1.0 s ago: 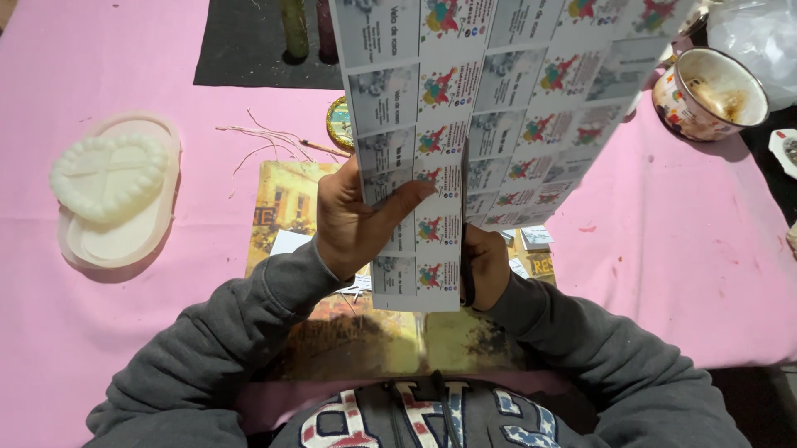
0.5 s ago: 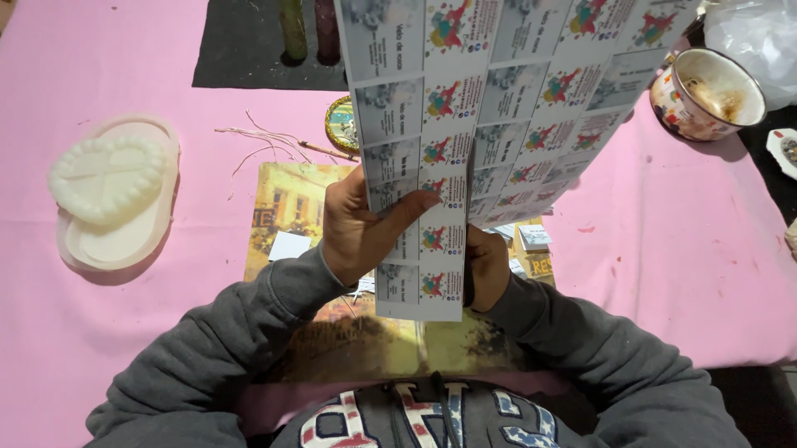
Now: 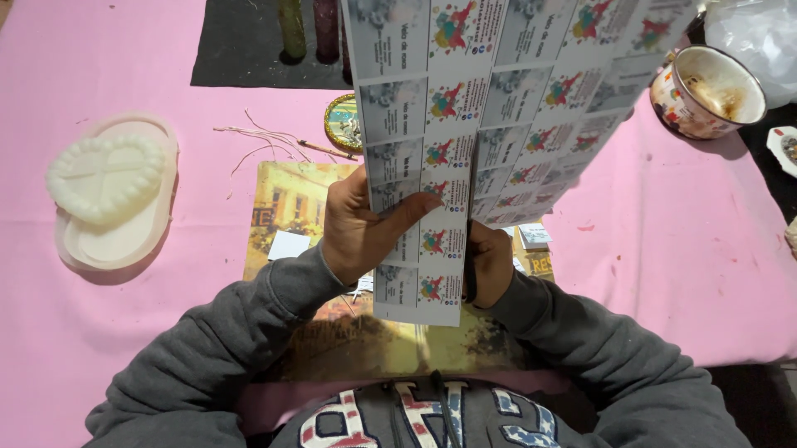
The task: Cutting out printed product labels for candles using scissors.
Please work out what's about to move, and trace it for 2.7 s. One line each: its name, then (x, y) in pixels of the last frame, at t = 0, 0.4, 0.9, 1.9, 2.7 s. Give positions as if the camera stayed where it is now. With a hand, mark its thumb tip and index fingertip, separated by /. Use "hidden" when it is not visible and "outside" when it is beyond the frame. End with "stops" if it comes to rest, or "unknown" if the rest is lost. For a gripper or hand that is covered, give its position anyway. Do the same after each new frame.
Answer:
printed sheet of candle labels: (488, 118) (485, 124) (452, 143) (455, 146) (460, 152)
black-handled scissors: (471, 234) (473, 234) (448, 246) stops
left hand: (429, 204)/(428, 175) (433, 211)/(431, 181) (390, 173)/(392, 169) (394, 177)/(400, 163) (399, 181)/(408, 169)
right hand: (441, 248)/(429, 229) (447, 246)/(431, 228) (428, 260)/(410, 240) (424, 268)/(411, 245) (430, 263)/(412, 244)

